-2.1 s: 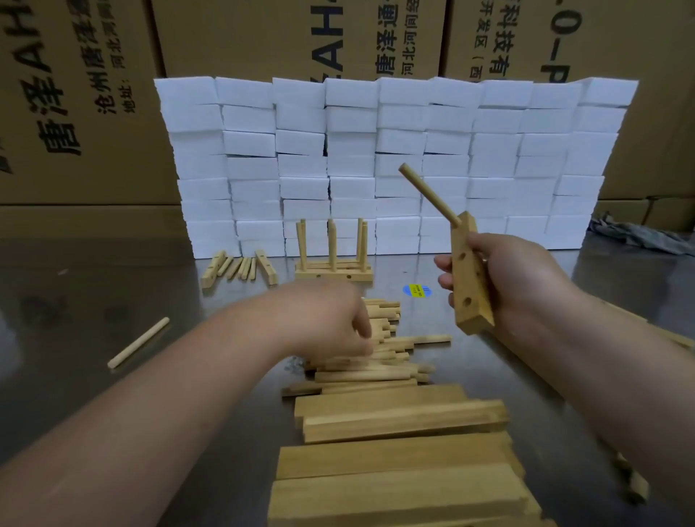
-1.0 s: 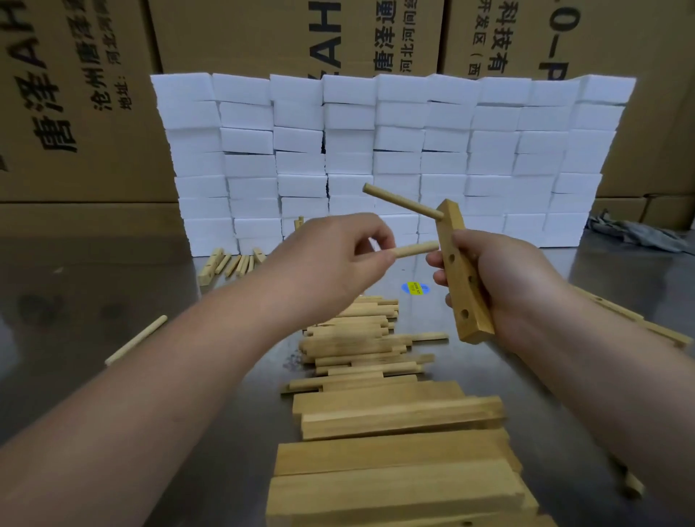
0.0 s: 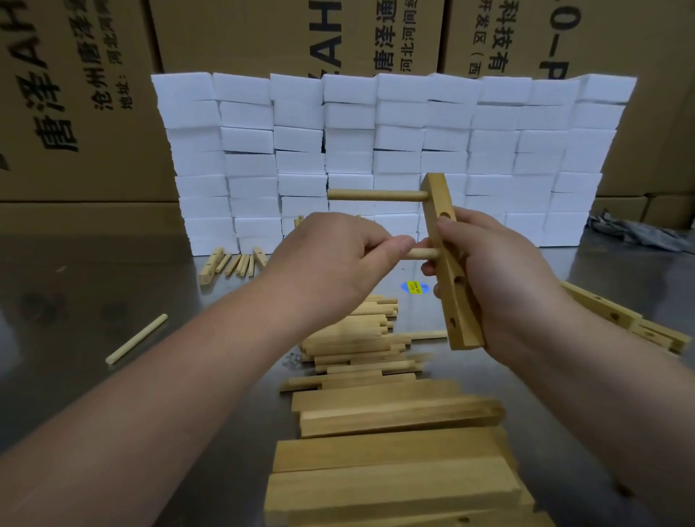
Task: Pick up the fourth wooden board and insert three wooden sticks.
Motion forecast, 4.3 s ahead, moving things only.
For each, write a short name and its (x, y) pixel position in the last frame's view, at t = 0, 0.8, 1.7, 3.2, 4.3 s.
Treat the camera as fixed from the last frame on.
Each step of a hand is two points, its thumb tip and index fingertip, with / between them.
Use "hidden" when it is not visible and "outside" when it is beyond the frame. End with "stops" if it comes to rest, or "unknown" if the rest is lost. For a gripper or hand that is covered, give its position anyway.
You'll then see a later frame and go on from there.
wooden board with drilled holes: (451, 262) (472, 263) (469, 258) (478, 231) (476, 237)
round wooden stick: (377, 196) (444, 178) (419, 196) (419, 165) (430, 159)
round wooden stick: (395, 253) (437, 211) (414, 233) (418, 217) (424, 209)
round wooden stick: hidden hidden (392, 285) (431, 277) (404, 324)
left hand: (410, 231)/(396, 270) (376, 345)/(371, 331) (401, 277)/(408, 282) (448, 275)/(460, 278) (384, 166)/(382, 227)
right hand: (433, 221)/(420, 212) (474, 232)/(455, 235) (464, 234)/(449, 240) (483, 201)/(465, 191) (477, 209)/(472, 232)

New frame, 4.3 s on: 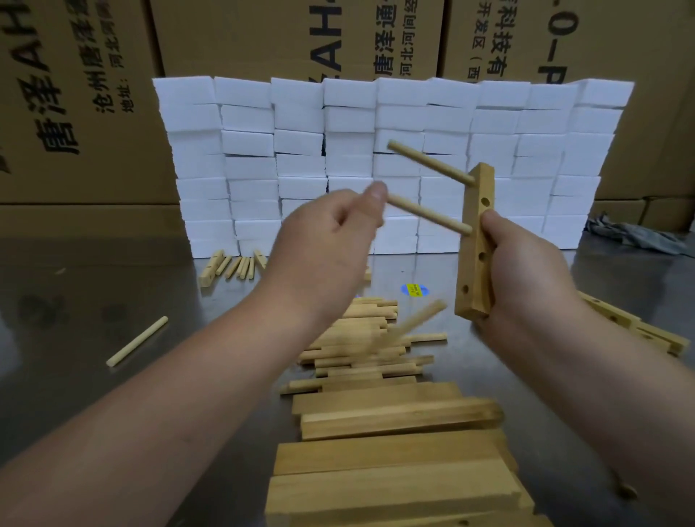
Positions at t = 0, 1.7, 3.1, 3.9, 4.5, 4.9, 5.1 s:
wooden board with drilled holes: (476, 241) (482, 293) (456, 246) (456, 242) (448, 235) (420, 243) (384, 260)
round wooden stick: (430, 163) (471, 231) (400, 175) (400, 165) (467, 152) (464, 166) (432, 198)
round wooden stick: (424, 213) (454, 256) (400, 223) (396, 226) (421, 180) (404, 187) (381, 208)
round wooden stick: (404, 327) hidden (415, 297) (407, 300) (370, 212) (343, 210) (324, 219)
left hand: (384, 171)/(382, 231) (453, 344)/(442, 350) (431, 298)/(459, 273) (423, 277)/(415, 295) (422, 278)/(398, 294) (366, 260)/(357, 254) (334, 266)/(324, 251)
right hand: (476, 213)/(472, 236) (490, 279)/(468, 278) (454, 228)/(434, 238) (453, 224)/(436, 250) (449, 223)/(433, 229) (420, 246)/(407, 247) (423, 278)/(411, 283)

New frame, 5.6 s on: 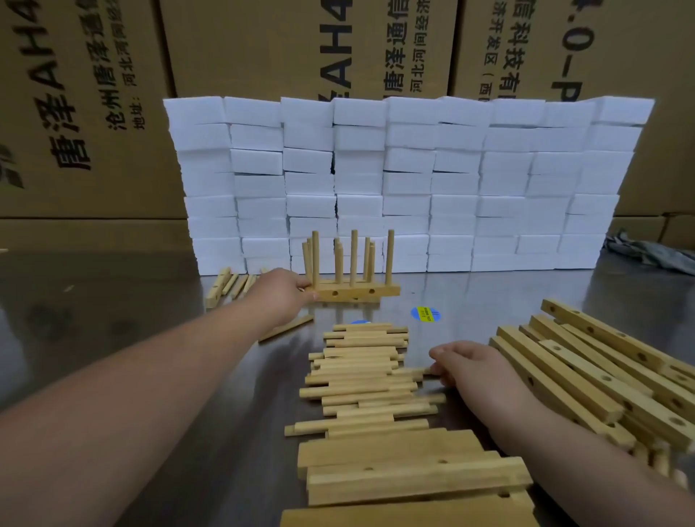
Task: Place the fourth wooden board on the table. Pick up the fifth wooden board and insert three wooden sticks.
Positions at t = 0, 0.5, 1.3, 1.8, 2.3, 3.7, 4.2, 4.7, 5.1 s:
wooden board with drilled holes: (354, 292) (346, 304) (350, 293) stops
round wooden stick: (390, 258) (375, 274) (377, 265) stops
round wooden stick: (354, 258) (343, 275) (347, 265) stops
round wooden stick: (315, 259) (310, 276) (317, 267) stops
wooden board with drilled holes: (418, 481) (418, 481) (418, 481) (418, 481) (418, 481) (470, 324) (466, 332) stops
round wooden stick: hidden hidden hidden hidden hidden (370, 260) (376, 268) (386, 278) (372, 262)
left hand: (318, 292)/(309, 280) (314, 303)/(303, 301) (316, 290)/(306, 292) (308, 285)/(308, 288) (365, 351)/(372, 355) (362, 260)/(371, 273) (368, 264)/(373, 285) (384, 272)/(387, 296) (374, 259)/(392, 264)
right hand: (430, 347)/(420, 358) (431, 350)/(422, 358) (426, 353)/(418, 363) (426, 354)/(416, 364) (417, 350)/(410, 358) (443, 262)/(424, 318) (438, 267)/(410, 294) (439, 257)/(404, 291) (429, 261)/(398, 254)

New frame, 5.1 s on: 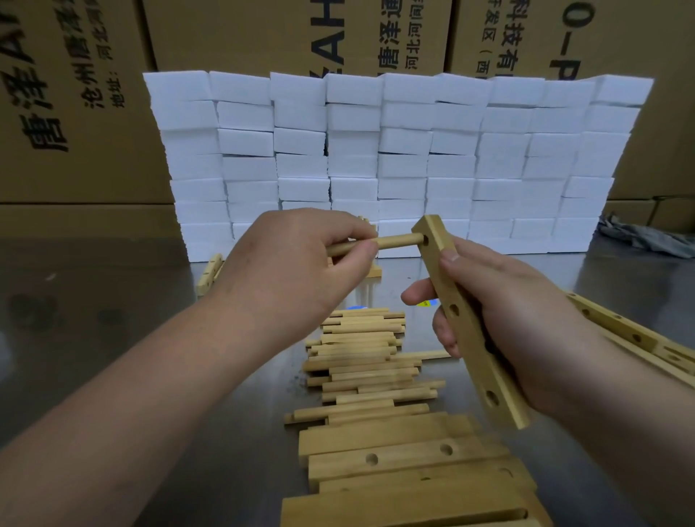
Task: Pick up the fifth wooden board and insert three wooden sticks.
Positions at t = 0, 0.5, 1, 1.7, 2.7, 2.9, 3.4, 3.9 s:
wooden board with drilled holes: (469, 321) (475, 323) (476, 326) (489, 308) (472, 301) (468, 304) (465, 307) (480, 282)
round wooden stick: (375, 244) (380, 248) (380, 252) (395, 227) (387, 232) (384, 237) (380, 243) (405, 214)
left hand: (377, 242)/(396, 247) (388, 248)/(395, 249) (382, 253)/(377, 259) (350, 204)/(357, 221) (382, 366)/(373, 341) (381, 366)/(368, 347) (380, 364)/(375, 344) (407, 302)/(412, 313)
right hand: (433, 243)/(401, 236) (433, 242)/(402, 233) (435, 241)/(401, 236) (465, 230)/(438, 211) (460, 254)/(442, 241) (456, 267)/(439, 250) (449, 270)/(435, 244) (471, 246)/(468, 214)

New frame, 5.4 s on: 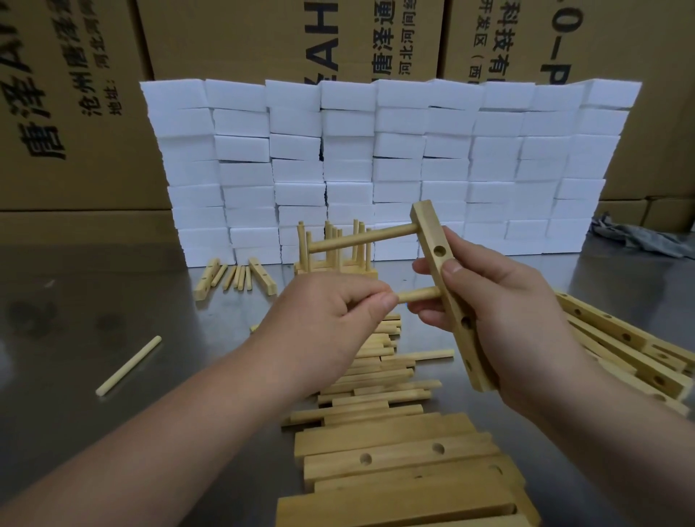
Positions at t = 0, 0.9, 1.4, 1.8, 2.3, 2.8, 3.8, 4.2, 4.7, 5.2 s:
wooden board with drilled holes: (453, 296) (450, 298) (460, 296) (456, 293) (457, 287) (456, 288) (448, 296) (476, 285) (471, 288) (468, 297)
round wooden stick: (363, 238) (368, 230) (388, 216) (380, 212) (372, 214) (369, 216) (356, 231) (411, 210) (417, 208) (413, 225)
round wooden stick: (393, 299) (390, 301) (381, 267) (385, 276) (392, 284) (394, 288) (389, 299) (408, 264) (411, 258) (407, 263)
left hand: (399, 286)/(391, 319) (404, 295)/(407, 320) (394, 264)/(389, 245) (399, 282)/(386, 270) (401, 286)/(416, 278) (406, 290)/(409, 280) (399, 289)/(403, 313) (352, 238)/(347, 270) (374, 376)/(366, 372) (373, 374)/(370, 375)
right hand: (440, 262)/(426, 225) (439, 260)/(427, 226) (450, 257)/(444, 230) (442, 252)/(433, 223) (447, 244)/(437, 211) (446, 245)/(432, 211) (435, 260)/(416, 224) (471, 250)/(463, 234) (469, 253)/(458, 237) (465, 261)/(462, 264)

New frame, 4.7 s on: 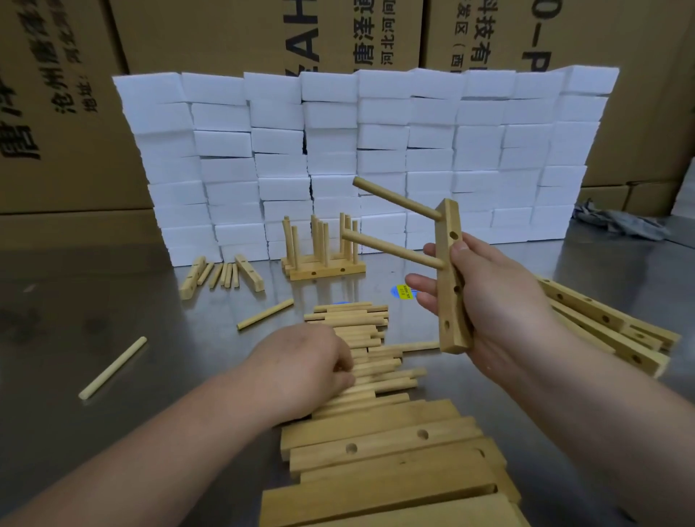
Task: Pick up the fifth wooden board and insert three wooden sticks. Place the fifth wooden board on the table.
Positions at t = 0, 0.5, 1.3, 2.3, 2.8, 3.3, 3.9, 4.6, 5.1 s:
wooden board with drilled holes: (453, 276) (450, 285) (455, 260) (453, 251) (448, 259) (427, 268) (442, 238) (423, 266) (403, 274)
round wooden stick: (397, 199) (394, 215) (385, 184) (374, 178) (368, 184) (379, 186) (503, 155) (474, 196) (462, 211)
round wooden stick: (393, 249) (389, 254) (389, 242) (383, 248) (379, 256) (365, 238) (435, 173) (412, 209) (398, 217)
round wooden stick: hidden hidden (405, 317) (407, 325) (402, 334) (356, 300) (372, 190) (356, 220) (338, 224)
left hand: (361, 367)/(354, 364) (360, 366)/(357, 366) (411, 318)/(423, 314) (418, 324)/(406, 341) (414, 311)/(402, 345) (339, 221)/(364, 271) (354, 261)/(351, 273) (361, 297)/(362, 309) (336, 274)/(340, 261)
right hand: (450, 242)/(440, 226) (446, 250)/(443, 253) (454, 220)/(435, 218) (458, 217)/(431, 194) (453, 227)/(424, 201) (422, 238)/(419, 216) (450, 230)/(455, 227) (425, 261)/(428, 260) (413, 276)/(411, 274)

